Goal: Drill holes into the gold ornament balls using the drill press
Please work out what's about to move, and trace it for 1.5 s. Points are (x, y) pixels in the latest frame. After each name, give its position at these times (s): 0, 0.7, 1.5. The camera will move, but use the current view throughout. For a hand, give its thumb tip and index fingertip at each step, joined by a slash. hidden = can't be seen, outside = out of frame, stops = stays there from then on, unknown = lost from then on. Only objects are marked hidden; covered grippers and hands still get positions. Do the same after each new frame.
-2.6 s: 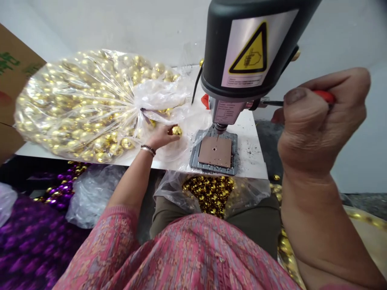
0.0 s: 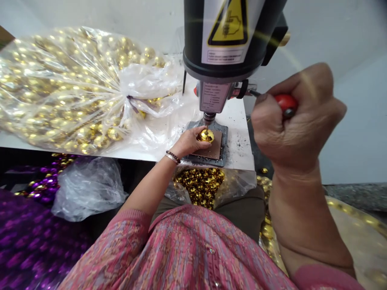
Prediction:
drill press lever with red knob: (275, 101) (258, 119) (284, 74)
gold ornament ball: (207, 136) (207, 136) (205, 167)
left hand: (209, 145)/(207, 128) (209, 144)/(209, 129) (208, 182)/(209, 164)
right hand: (266, 98)/(270, 107) (251, 122)/(249, 119) (281, 53)/(280, 64)

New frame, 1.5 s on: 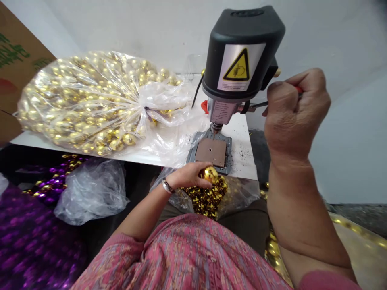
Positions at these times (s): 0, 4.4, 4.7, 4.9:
drill press lever with red knob: (278, 98) hidden hidden (269, 112)
gold ornament ball: hidden (172, 134) (176, 135) (180, 138)
left hand: (213, 188)/(215, 172) (155, 136)/(154, 131) (180, 139)/(177, 133) (184, 143)/(179, 132)

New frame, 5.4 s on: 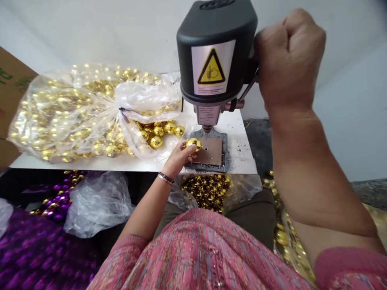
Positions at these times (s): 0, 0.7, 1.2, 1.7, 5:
drill press lever with red knob: (252, 82) (250, 83) (254, 82) (251, 99) hidden
gold ornament ball: (193, 145) (202, 144) (207, 145) (208, 144) hidden
gold ornament ball: (179, 130) (179, 130) (179, 130) (179, 130) (196, 144)
left hand: (198, 144)/(193, 144) (207, 150)/(201, 140) (212, 153)/(209, 142) (212, 152)/(208, 140) (197, 144)/(198, 142)
right hand: (266, 32)/(281, 48) (268, 7)/(282, 39) (259, 23)/(272, 53) (254, 45)/(262, 87) unknown

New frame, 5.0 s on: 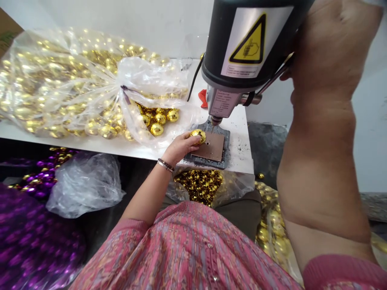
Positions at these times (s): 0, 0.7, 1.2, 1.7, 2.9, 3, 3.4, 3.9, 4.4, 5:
drill press lever with red knob: hidden hidden (268, 103) (266, 121) (270, 99) (271, 97) (268, 100) (269, 94) (269, 78) (269, 79)
gold ornament ball: (198, 136) (210, 139) (210, 139) (210, 139) hidden hidden hidden hidden hidden hidden
gold ornament ball: (157, 129) (157, 129) (157, 129) (157, 129) (157, 129) (155, 122) (161, 129) (189, 142) (202, 137) (211, 139)
left hand: (200, 136)/(201, 134) (212, 146)/(210, 134) (212, 147)/(211, 135) (212, 147)/(211, 137) (159, 125)/(162, 118) (157, 126)/(157, 121) (170, 133)/(164, 122) (197, 144)/(191, 132) (207, 141)/(200, 131) (210, 146)/(210, 130)

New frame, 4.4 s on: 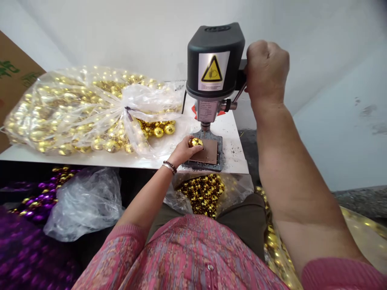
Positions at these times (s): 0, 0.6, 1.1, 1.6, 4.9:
drill press lever with red knob: (241, 90) (241, 91) (249, 110) (243, 122) hidden
gold ornament ball: (197, 143) (205, 144) (204, 144) (203, 145) hidden
left hand: (202, 147)/(196, 139) (206, 152)/(205, 138) (207, 152)/(207, 140) stops
right hand: (261, 45)/(249, 62) (260, 44)/(251, 63) (243, 104)/(250, 112) (240, 123)/(239, 127) unknown

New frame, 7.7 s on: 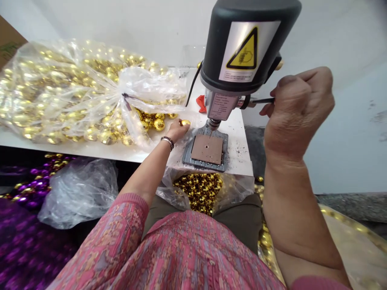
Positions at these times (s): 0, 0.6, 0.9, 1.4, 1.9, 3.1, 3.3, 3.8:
drill press lever with red knob: (267, 101) (264, 102) (264, 102) (269, 83) (276, 112) (255, 128) (250, 132) (268, 84)
gold ornament ball: (188, 131) (200, 142) (203, 139) (209, 142) (209, 142) (209, 143) (209, 143) (205, 154)
right hand: (288, 74)/(281, 95) (280, 79)/(280, 95) (277, 79)/(283, 97) (294, 16)/(292, 51) (267, 108)/(275, 114) (248, 134)/(246, 130) (244, 137)/(244, 134) (303, 27)/(300, 52)

